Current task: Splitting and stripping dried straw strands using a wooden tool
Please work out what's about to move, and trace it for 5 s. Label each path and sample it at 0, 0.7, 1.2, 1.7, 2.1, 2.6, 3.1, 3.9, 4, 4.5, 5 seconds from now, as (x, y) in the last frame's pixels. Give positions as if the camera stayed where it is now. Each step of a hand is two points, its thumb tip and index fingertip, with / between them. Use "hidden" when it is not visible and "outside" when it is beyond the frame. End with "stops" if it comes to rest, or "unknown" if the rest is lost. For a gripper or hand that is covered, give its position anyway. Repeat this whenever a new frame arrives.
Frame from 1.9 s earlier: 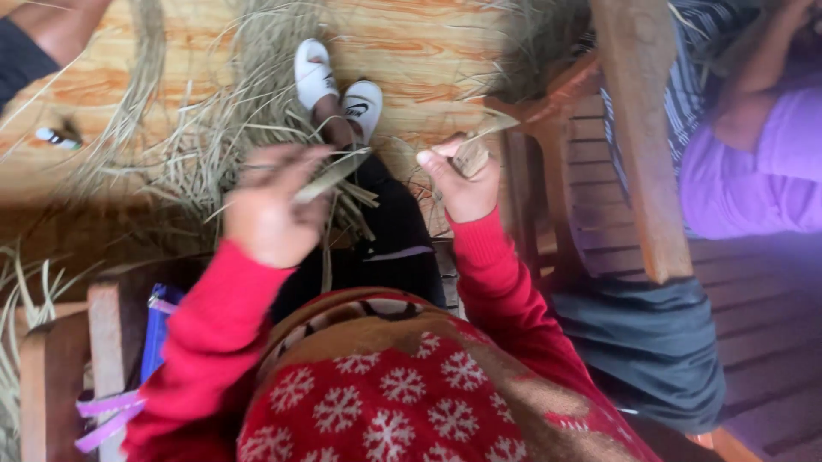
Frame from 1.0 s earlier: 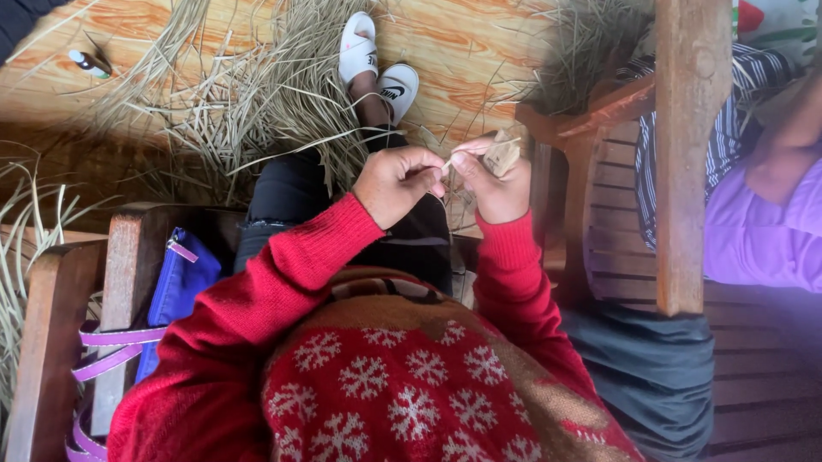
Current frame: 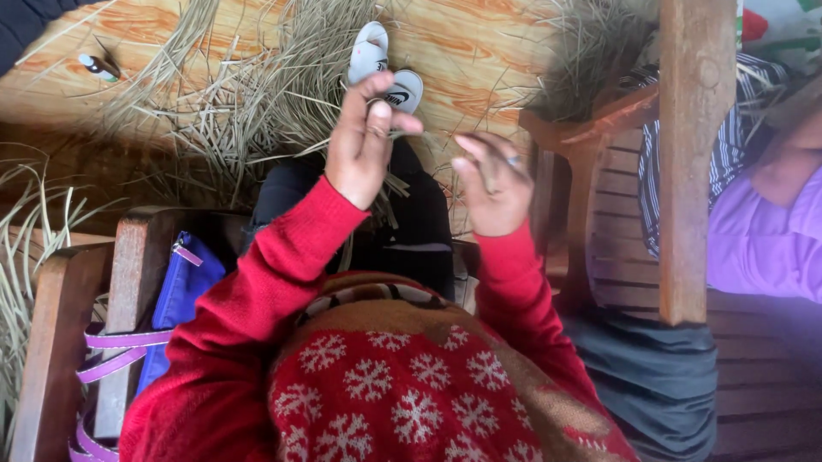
flat wooden stripping tool: (511, 164) (555, 144) (440, 163) (527, 128) (498, 143) (473, 148) (520, 146) (451, 137) (483, 134) (442, 146) (518, 142)
dried straw strand: (385, 128) (477, 144) (401, 168) (428, 180) (324, 153) (416, 184) (416, 141) (414, 171) (414, 164) (280, 166) (432, 141)
left hand: (382, 106)/(388, 80) (408, 176)/(421, 175) (409, 170)/(408, 177) (365, 214)/(378, 217) (396, 189)/(399, 191) (382, 210)/(397, 213) (398, 175)/(376, 184) (391, 199)/(381, 214) (343, 204)/(342, 215) (420, 149)/(416, 130) (407, 150)/(406, 166)
right hand: (459, 155)/(461, 140) (556, 106)/(561, 104) (425, 147)/(433, 151) (536, 93)/(540, 128) (494, 104)/(480, 111) (463, 127)/(474, 149) (534, 113)/(506, 118) (444, 105)/(458, 129) (477, 110)/(486, 132) (423, 119)/(443, 136) (512, 113)/(500, 118)

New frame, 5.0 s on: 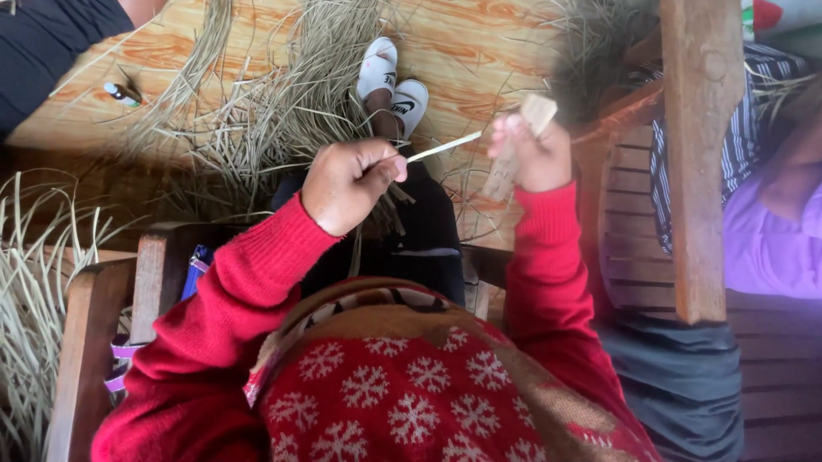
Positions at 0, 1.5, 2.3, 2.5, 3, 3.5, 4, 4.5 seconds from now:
flat wooden stripping tool: (516, 148) (508, 177) (497, 181) (495, 183) (424, 226) (440, 191) (450, 197) (474, 166)
dried straw strand: (430, 151) (445, 191) (431, 200) (430, 197) (401, 198) (401, 184) (408, 174) (404, 171)
left hand: (404, 162)/(404, 177) (434, 201)/(440, 209) (439, 194)/(440, 194) (436, 190)/(437, 188) (403, 139)/(405, 138) (411, 133)/(412, 132) (367, 104)/(371, 105) (389, 100)/(394, 97)
right hand: (510, 120)/(497, 126) (480, 166)/(471, 169) (460, 176)/(458, 186) (455, 179)/(459, 190) (418, 235)/(427, 229) (404, 187)/(406, 185) (449, 212)/(452, 211) (427, 171)/(429, 149)

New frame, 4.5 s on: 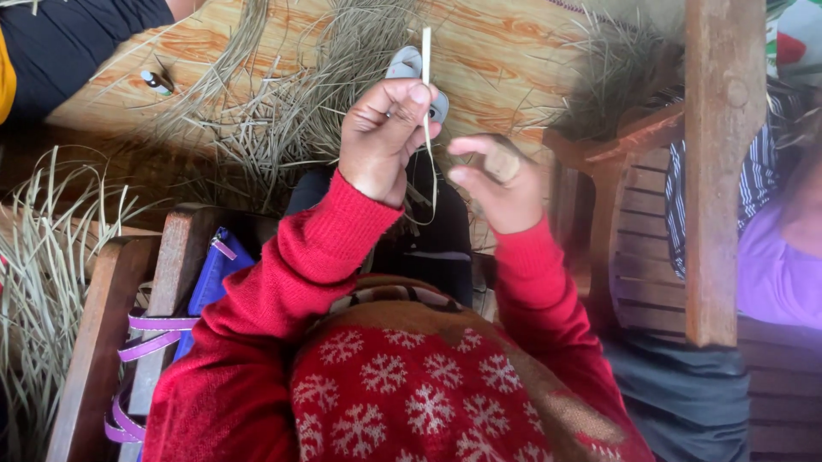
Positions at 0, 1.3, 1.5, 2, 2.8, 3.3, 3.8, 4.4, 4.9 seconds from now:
flat wooden stripping tool: (498, 167) (471, 193) (471, 192) (493, 189) (468, 212) (470, 209) (460, 206) (466, 204) (474, 199)
dried straw strand: (432, 164) (436, 168) (437, 175) (453, 188) (438, 177) (439, 173) (431, 172) (439, 173) (438, 170)
left hand: (423, 95)/(428, 93) (442, 121)/(443, 116) (449, 123)/(449, 116) (467, 196)/(461, 168) (454, 153)/(452, 157) (450, 153)/(450, 157) (442, 141)/(439, 144) (451, 151)/(449, 155) (448, 164)/(447, 162)
right hand: (452, 168)/(455, 147) (447, 174)/(432, 167) (439, 184)/(437, 184) (473, 166)/(469, 168) (428, 219)/(431, 208) (449, 187)/(439, 178) (438, 193)/(429, 196) (445, 184)/(442, 187) (460, 173)/(453, 182)

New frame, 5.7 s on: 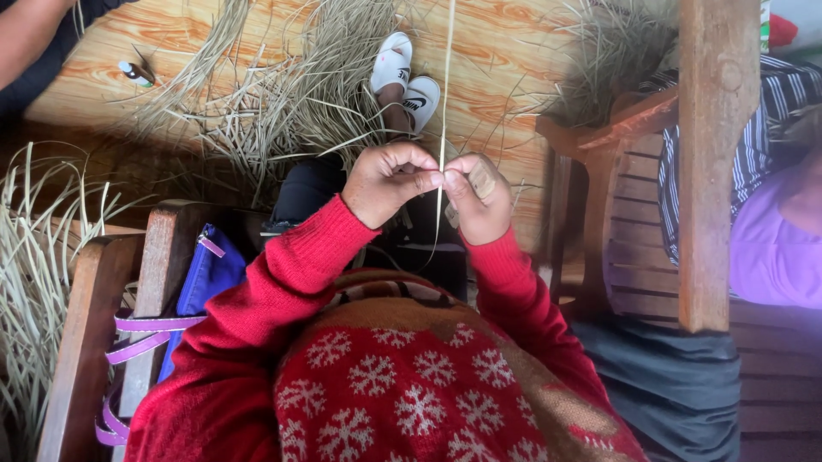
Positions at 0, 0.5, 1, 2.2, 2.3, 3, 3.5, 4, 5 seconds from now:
flat wooden stripping tool: (470, 193) (580, 142) (466, 195) (468, 202) (475, 197) (553, 172) (556, 174) (576, 176) (562, 159)
dried straw strand: (441, 169) (435, 164) (439, 169) (440, 170) (442, 173) (527, 160) (507, 177) (492, 194) (490, 182)
left hand: (445, 179)/(441, 168) (441, 180)/(436, 171) (444, 178)/(439, 170) (443, 179)/(437, 172) (445, 185)/(439, 176) (479, 180)/(472, 154) (505, 183)/(503, 182) (493, 198)/(493, 202) (497, 187)/(499, 186)
right hand: (450, 170)/(447, 174) (547, 132)/(558, 126) (434, 196)/(435, 198) (447, 187)/(445, 186) (459, 176)/(456, 174) (564, 139)/(569, 136) (561, 143)/(562, 145) (564, 144)/(574, 132) (528, 137)/(526, 145)

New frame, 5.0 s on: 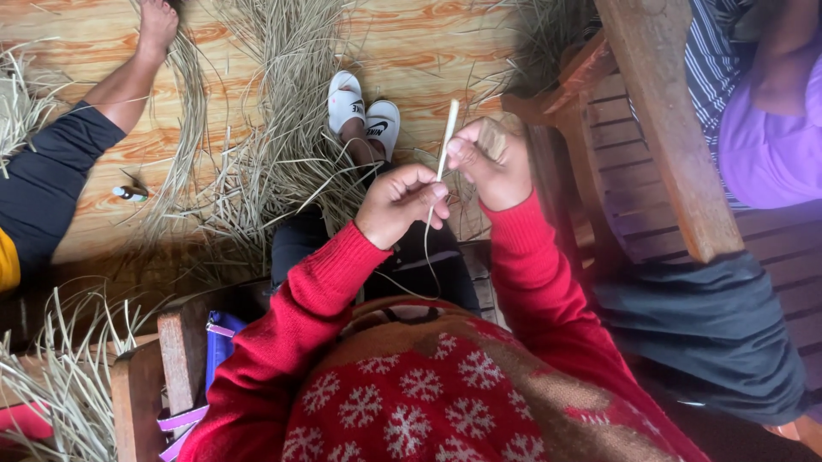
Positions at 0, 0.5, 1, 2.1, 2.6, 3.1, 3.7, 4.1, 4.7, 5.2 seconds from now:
flat wooden stripping tool: (491, 146) (480, 157) (505, 147) (498, 164) (543, 148) (549, 156) (510, 161) (376, 248) (414, 155) (449, 161)
dried straw strand: (435, 190) (425, 188) (425, 190) (426, 192) (427, 158) (415, 175) (378, 164) (363, 162) (386, 198) (345, 172)
left hand: (444, 192)/(447, 189) (435, 184)/(436, 186) (434, 189)/(435, 191) (435, 191)/(436, 195) (377, 181)/(383, 177) (284, 177)/(281, 154) (368, 185)/(374, 193) (357, 178)/(368, 179) (380, 209)/(380, 216) (337, 189)/(343, 190)
right hand: (452, 138)/(455, 145) (441, 161)/(441, 154) (465, 144)/(467, 147) (464, 152)/(461, 142) (536, 115)/(548, 115) (542, 121)/(553, 121) (508, 122)/(482, 130) (380, 264)/(384, 252) (383, 162)/(389, 150) (431, 148)/(434, 156)

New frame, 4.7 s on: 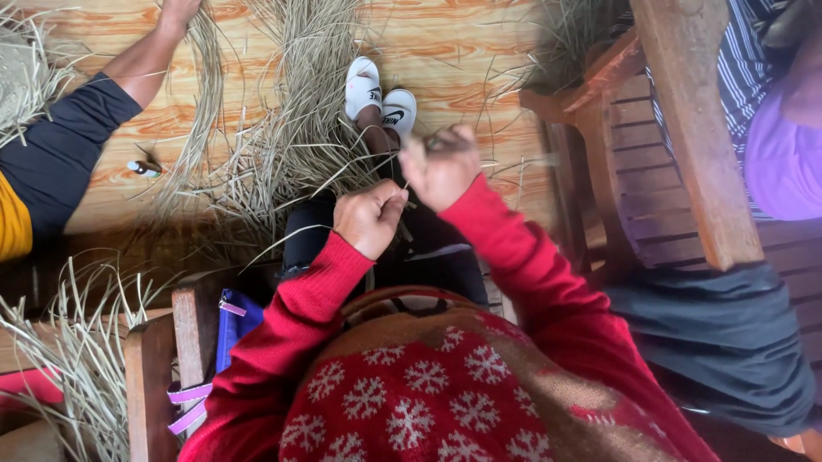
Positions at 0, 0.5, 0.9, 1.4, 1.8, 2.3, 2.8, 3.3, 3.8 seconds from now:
flat wooden stripping tool: (437, 146) (467, 154) (391, 179) (461, 149) (492, 144) (474, 159) (486, 174) (491, 177) (491, 180)
dried straw strand: (406, 189) (366, 160) (399, 178) (329, 175) (426, 169) (422, 174) (437, 186) (445, 190) (445, 194)
left hand: (399, 199)/(398, 206) (357, 177)/(363, 178) (385, 196)/(390, 198) (340, 171)/(331, 143) (420, 178)/(420, 192) (418, 179)/(420, 182) (440, 183)/(435, 189) (446, 187)/(443, 189) (446, 192)/(440, 194)
right hand: (405, 151)/(411, 140) (450, 140)/(452, 148) (398, 164)/(401, 189) (467, 130)/(461, 158) (491, 128)/(479, 164) (434, 174)/(429, 163) (442, 185)/(441, 183) (448, 190)/(450, 183) (448, 195)/(450, 188)

